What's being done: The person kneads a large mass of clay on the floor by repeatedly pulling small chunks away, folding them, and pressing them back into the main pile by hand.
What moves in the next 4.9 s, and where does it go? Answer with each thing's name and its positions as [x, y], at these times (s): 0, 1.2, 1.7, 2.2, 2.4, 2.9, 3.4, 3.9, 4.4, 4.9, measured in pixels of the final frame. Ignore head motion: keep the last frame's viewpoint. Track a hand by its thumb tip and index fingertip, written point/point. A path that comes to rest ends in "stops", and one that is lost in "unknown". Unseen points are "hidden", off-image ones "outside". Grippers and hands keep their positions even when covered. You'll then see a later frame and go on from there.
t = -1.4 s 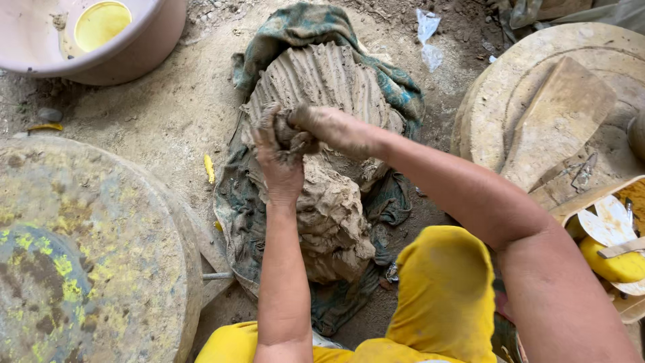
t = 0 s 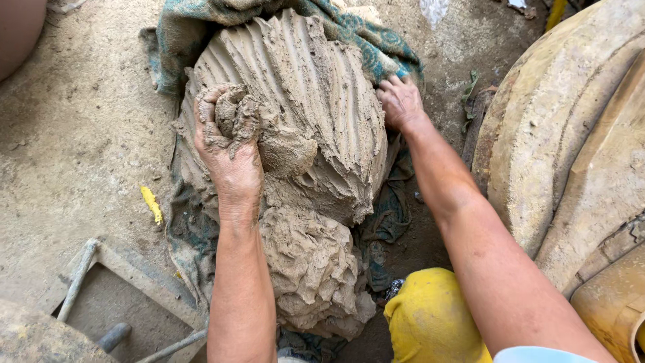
small lump of wet clay: [238, 116] [217, 184] [251, 203] [153, 235] [158, 236] [177, 229] [237, 177] [258, 239] [261, 229] [247, 196]
left hand: [254, 111]/[231, 89] [131, 231]/[168, 153] [240, 192]/[232, 179] [117, 231]/[132, 218] [114, 233]/[116, 226] [146, 221]/[141, 214] [222, 175]/[203, 163] [195, 259]/[192, 202] [267, 241]/[249, 216] [217, 221]/[207, 193]
right hand: [392, 100]/[381, 95] [285, 214]/[275, 106] [259, 230]/[248, 198] [417, 163]/[416, 107] [394, 174]/[397, 129] [395, 166]/[395, 158] [459, 356]/[495, 249] [278, 302]/[244, 196] [270, 226]/[264, 210] [261, 279]/[268, 173]

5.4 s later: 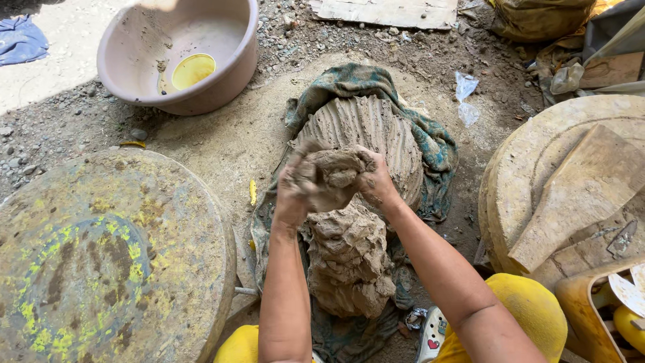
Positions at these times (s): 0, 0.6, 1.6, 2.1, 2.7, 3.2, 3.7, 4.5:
small lump of wet clay: [331, 176] [300, 168] [317, 176] [364, 149] [315, 168] [339, 163] [334, 184] [342, 157]
left hand: [316, 183]/[306, 150] [281, 162]/[293, 158] [307, 166]/[309, 170] [323, 181]/[299, 152] [295, 168]/[294, 166] [312, 175]/[315, 158] [319, 181]/[310, 166] [329, 172]/[328, 169]
right hand: [344, 169]/[339, 163] [337, 187]/[353, 115] [356, 187]/[357, 120] [369, 143]/[377, 124] [354, 189]/[371, 101] [349, 159]/[354, 142] [338, 186]/[337, 171] [375, 154]/[384, 132]

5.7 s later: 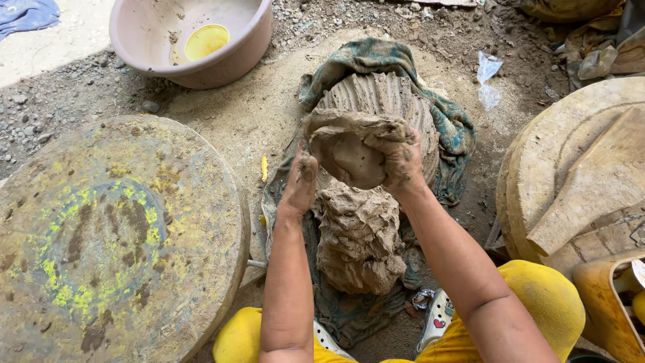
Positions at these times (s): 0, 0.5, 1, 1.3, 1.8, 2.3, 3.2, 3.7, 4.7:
small lump of wet clay: [355, 147] [337, 163] [339, 152] [359, 148] [343, 160] [339, 149] [314, 157] [353, 142] [314, 153]
left hand: [305, 158]/[302, 137] [311, 145]/[315, 142] [310, 149]/[315, 142] [292, 151]/[316, 145] [330, 152]/[328, 146] [332, 162]/[335, 148] [290, 147]/[300, 142] [309, 157]/[328, 141] [291, 156]/[301, 146]
right hand: [367, 138]/[376, 126] [356, 159]/[360, 116] [345, 164]/[355, 136] [368, 148]/[385, 128] [350, 168]/[351, 145] [336, 168]/[349, 129] [341, 183]/[364, 98] [365, 134]/[374, 119] [321, 190]/[348, 116]

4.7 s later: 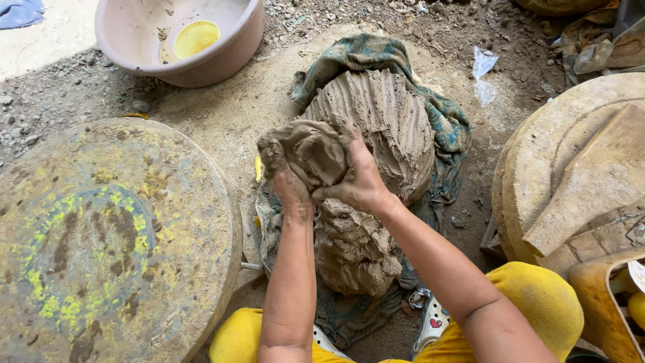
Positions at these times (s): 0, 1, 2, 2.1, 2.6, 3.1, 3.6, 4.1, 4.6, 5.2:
small lump of wet clay: [307, 153] [324, 153] [340, 161] [336, 162] [307, 159] [338, 146] [340, 155] [306, 153] [285, 157] [292, 151]
left hand: [285, 156]/[294, 146] [314, 147]/[314, 143] [320, 166]/[320, 143] [327, 165]/[329, 152] [276, 153]/[287, 143] [310, 158]/[307, 134] [327, 156]/[325, 144] [289, 157]/[290, 152] [271, 165]/[277, 168] [283, 162]/[282, 155]
right hand: [315, 191]/[341, 115] [331, 171]/[335, 120] [346, 156]/[346, 148] [341, 162]/[344, 150] [319, 196]/[335, 122] [359, 136]/[360, 128] [345, 149]/[348, 136] [330, 166]/[349, 109] [310, 196]/[313, 186] [317, 177]/[315, 162]

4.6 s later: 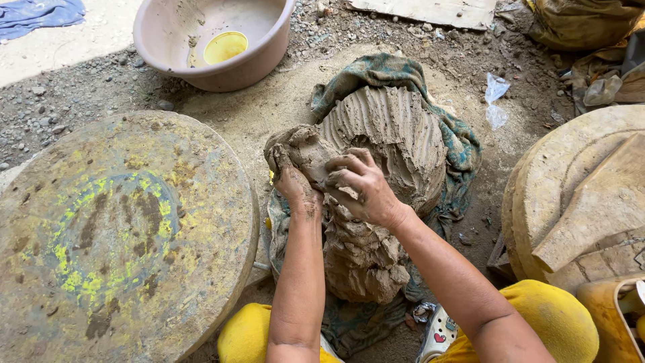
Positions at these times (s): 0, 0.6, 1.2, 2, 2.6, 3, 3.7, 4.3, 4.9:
small lump of wet clay: [305, 156] [312, 150] [325, 150] [322, 150] [351, 152] [360, 163] [353, 142] [359, 165] [351, 157]
left hand: [289, 165]/[295, 168] [302, 162]/[302, 155] [318, 152]/[317, 144] [313, 157]/[310, 147] [331, 161]/[336, 144] [344, 188]/[342, 137] [310, 163]/[319, 127] [347, 157]/[347, 151] [309, 156]/[334, 139]
right hand: [330, 192]/[333, 183] [337, 176]/[336, 161] [334, 177]/[341, 154] [337, 183]/[337, 169] [360, 164]/[371, 136] [388, 138]/[378, 142] [373, 157]/[374, 117] [365, 162]/[365, 140] [357, 166]/[366, 140]

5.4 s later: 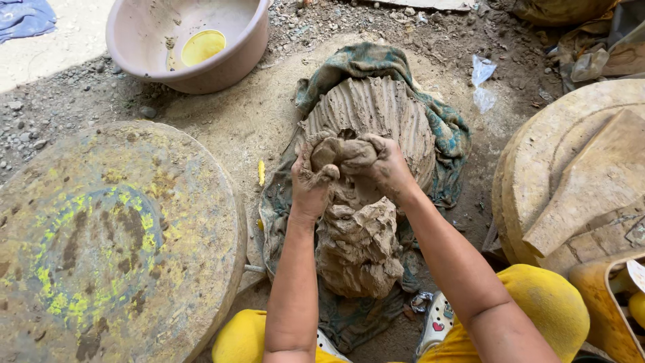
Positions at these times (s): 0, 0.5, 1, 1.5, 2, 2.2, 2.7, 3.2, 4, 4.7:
small lump of wet clay: [346, 161] [347, 137] [348, 193] [358, 195] [358, 192] [358, 192] [350, 191] [360, 191] stops
left hand: [330, 163]/[323, 142] [247, 159]/[248, 126] [263, 160]/[252, 131] [278, 158]/[274, 130] [284, 157]/[278, 128] [282, 158]/[278, 130] [278, 153]/[276, 132] [374, 199]/[363, 169] [377, 204]/[359, 175] [376, 198]/[365, 168]
right hand: [352, 155]/[348, 147] [364, 131]/[360, 126] [380, 205]/[353, 179] [320, 215]/[319, 189] [338, 248]/[337, 237] [328, 230]/[338, 231] [340, 201]/[334, 184] [389, 119]/[395, 108] [387, 113]/[383, 102] [390, 135]/[391, 133]

